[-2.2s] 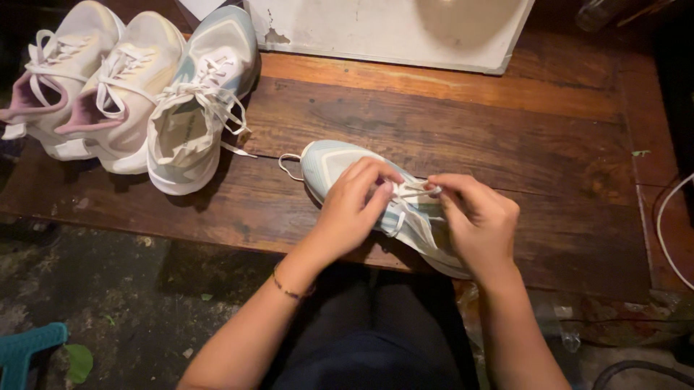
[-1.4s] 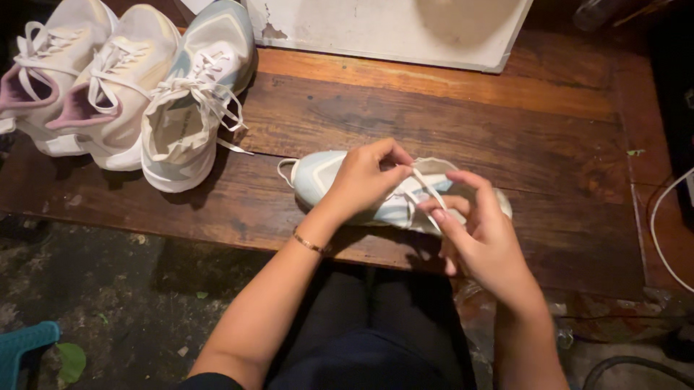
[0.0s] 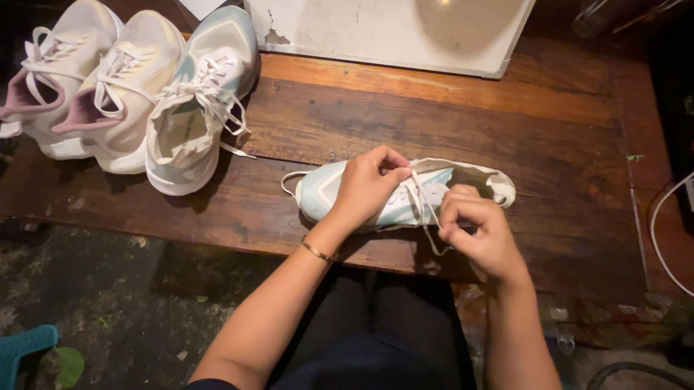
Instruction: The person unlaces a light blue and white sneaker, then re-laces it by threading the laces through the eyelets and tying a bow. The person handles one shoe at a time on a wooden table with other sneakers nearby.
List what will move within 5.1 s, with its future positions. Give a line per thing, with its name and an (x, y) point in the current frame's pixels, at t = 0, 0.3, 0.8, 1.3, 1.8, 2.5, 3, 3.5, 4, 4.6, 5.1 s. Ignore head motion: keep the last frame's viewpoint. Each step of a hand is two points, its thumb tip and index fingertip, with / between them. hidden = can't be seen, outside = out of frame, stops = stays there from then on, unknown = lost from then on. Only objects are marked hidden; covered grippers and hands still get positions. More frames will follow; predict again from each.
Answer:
light blue and white sneaker: (403, 196) (404, 193) (401, 194) (404, 192) (418, 194) (423, 199) (420, 198) stops
white shoelace: (421, 202) (421, 204) (417, 210) (420, 221) (406, 202) (406, 202) (428, 174) (418, 172) (435, 174) (436, 176) (412, 175)
left hand: (407, 171)/(403, 164) (407, 170)/(401, 163) (405, 167)/(399, 163) (407, 175)/(404, 158) (384, 183)/(380, 162) (392, 173)/(387, 178) (388, 172)/(384, 179) (396, 174)/(389, 175) stops
right hand: (443, 234)/(453, 234) (451, 252)/(460, 253) (411, 192)/(420, 192) (477, 176)/(478, 153) (457, 190)/(469, 188) (435, 220)/(445, 207) (411, 209)/(413, 206) (409, 176)/(418, 173) (451, 178)/(459, 175) (461, 174)/(470, 173) (406, 183)/(416, 175)

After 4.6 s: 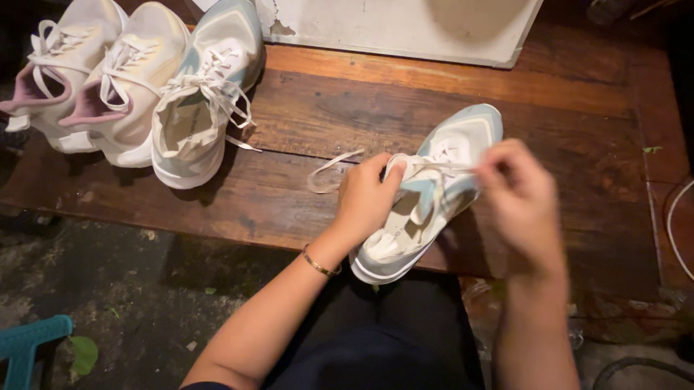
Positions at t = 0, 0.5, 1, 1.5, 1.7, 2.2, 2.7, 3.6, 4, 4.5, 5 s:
light blue and white sneaker: (428, 193) (424, 192) (429, 193) (425, 192) (426, 190) (422, 191) (421, 191) (406, 187) stops
white shoelace: (445, 169) (419, 168) (447, 176) (426, 166) (457, 178) (426, 164) (420, 165) (411, 165) (411, 170) (414, 167) (384, 156)
left hand: (404, 164)/(398, 171) (405, 164)/(400, 171) (404, 164)/(398, 171) (401, 166)/(393, 168) (401, 165)/(395, 169) (401, 165)/(392, 170) (400, 166)/(392, 171) (382, 176)/(377, 179) (392, 175)/(400, 152) (408, 141)/(402, 140) (333, 112)/(322, 84)
right hand: (470, 167)/(480, 165) (413, 177)/(423, 168) (468, 185)/(474, 179) (428, 180)/(435, 180) (498, 179)/(502, 190) (426, 173)/(435, 172) (417, 173)/(429, 168) (429, 197)/(451, 189) (425, 195)/(437, 182) (459, 186)/(453, 186) (419, 191)/(427, 171)

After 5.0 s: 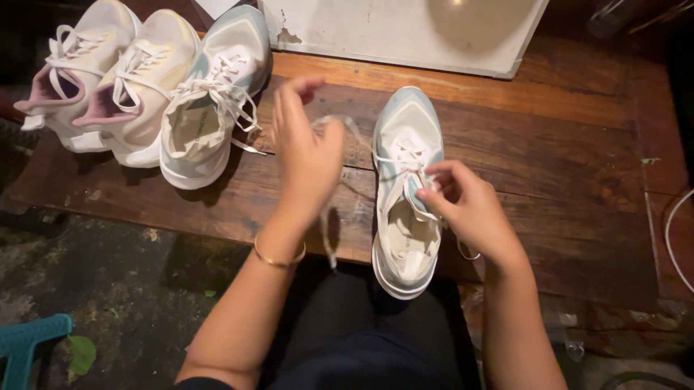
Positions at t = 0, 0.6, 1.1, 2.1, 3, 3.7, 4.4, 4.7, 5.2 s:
white shoelace: (385, 160) (411, 166) (411, 165) (411, 168) (398, 159) (396, 161) (403, 171) (413, 166) (436, 165)
left hand: (337, 117)/(327, 90) (392, 181)/(395, 170) (377, 176)/(381, 161) (403, 147)/(403, 161) (387, 118)/(400, 125) (370, 131)/(351, 126) (384, 195)/(377, 179) (373, 192)/(368, 186) (373, 187)/(371, 185)
right hand: (419, 196)/(427, 176) (453, 194)/(455, 201) (456, 193)/(467, 205) (431, 184)/(437, 166) (409, 171)/(407, 154) (428, 167)/(429, 150) (423, 180)/(421, 175) (442, 162)/(436, 162) (550, 150)/(546, 150)

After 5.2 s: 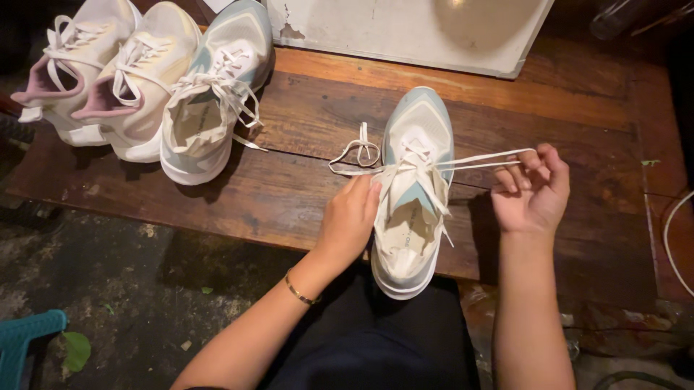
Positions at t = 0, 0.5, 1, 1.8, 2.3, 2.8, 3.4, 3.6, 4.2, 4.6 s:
white shoelace: (439, 165) (423, 168) (433, 168) (419, 168) (421, 170) (432, 167) (433, 166) (417, 156) (430, 165) (410, 160)
left hand: (377, 185)/(374, 183) (379, 186)/(375, 189) (379, 186)/(375, 186) (388, 188)/(382, 191) (396, 190)/(388, 182) (424, 169)/(430, 160) (433, 169)/(429, 162) (407, 150)/(400, 143) (432, 165)/(426, 160) (391, 129)/(388, 129)
right hand: (554, 151)/(549, 151) (474, 163)/(481, 150) (500, 154)/(502, 158) (436, 180)/(443, 174) (468, 173)/(475, 171) (455, 189)/(459, 196) (455, 192)/(458, 198) (455, 192)/(455, 198) (460, 191)/(453, 199) (454, 187)/(447, 197)

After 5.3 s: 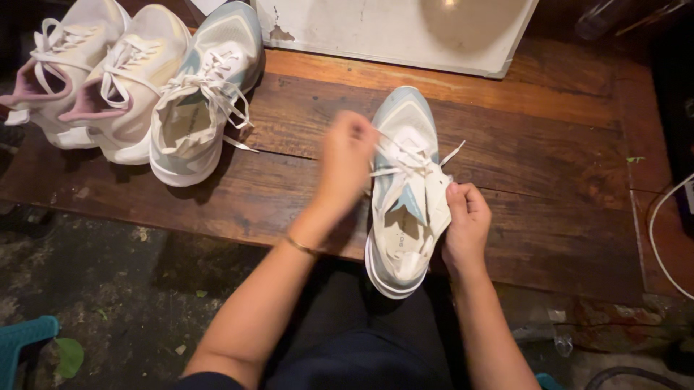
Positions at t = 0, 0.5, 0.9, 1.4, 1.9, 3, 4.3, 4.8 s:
white shoelace: (399, 158) (419, 161) (415, 164) (402, 161) (408, 161) (391, 159) (372, 149) (392, 161)
left hand: (372, 129)/(368, 132) (411, 137)/(417, 138) (419, 166)/(412, 164) (382, 144)/(379, 120) (393, 152)/(387, 147) (358, 185)/(353, 192) (362, 180)/(362, 177) (358, 178)/(357, 178)
right hand: (453, 187)/(446, 197) (448, 188)/(442, 197) (446, 186)/(440, 196) (444, 185)/(438, 196) (443, 185)/(437, 197) (430, 155)/(438, 145) (377, 183)/(378, 166) (410, 181)/(410, 180)

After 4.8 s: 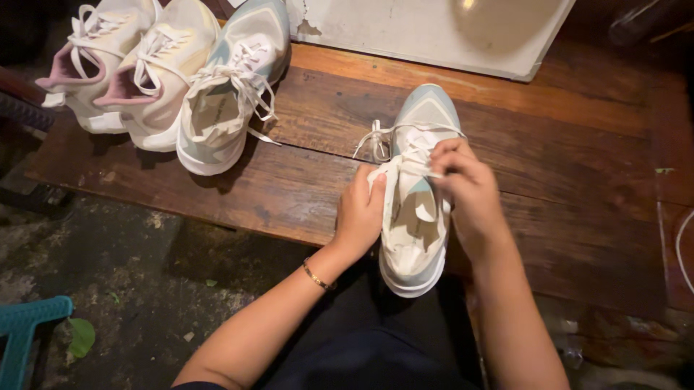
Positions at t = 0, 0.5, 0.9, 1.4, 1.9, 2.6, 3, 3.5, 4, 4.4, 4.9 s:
white shoelace: (420, 158) (441, 161) (404, 151) (449, 152) (412, 154) (422, 160) (429, 161) (433, 163) (441, 169) (435, 153) (435, 153)
left hand: (382, 174)/(380, 175) (391, 175)/(386, 173) (390, 178)/(382, 175) (391, 177)/(381, 175) (389, 177)/(379, 175) (401, 178)/(391, 176) (406, 181)/(396, 178) (411, 181)/(400, 180) (385, 175)/(376, 176) (407, 180)/(401, 168) (437, 196)/(439, 168)
right hand: (437, 180)/(438, 178) (506, 147)/(522, 137) (407, 167)/(415, 156) (508, 123)/(520, 112) (409, 166)/(413, 165) (423, 171)/(439, 168) (423, 171)/(437, 165) (447, 175)/(462, 164) (492, 182)/(499, 179) (426, 209)/(444, 191) (454, 202)/(454, 196)

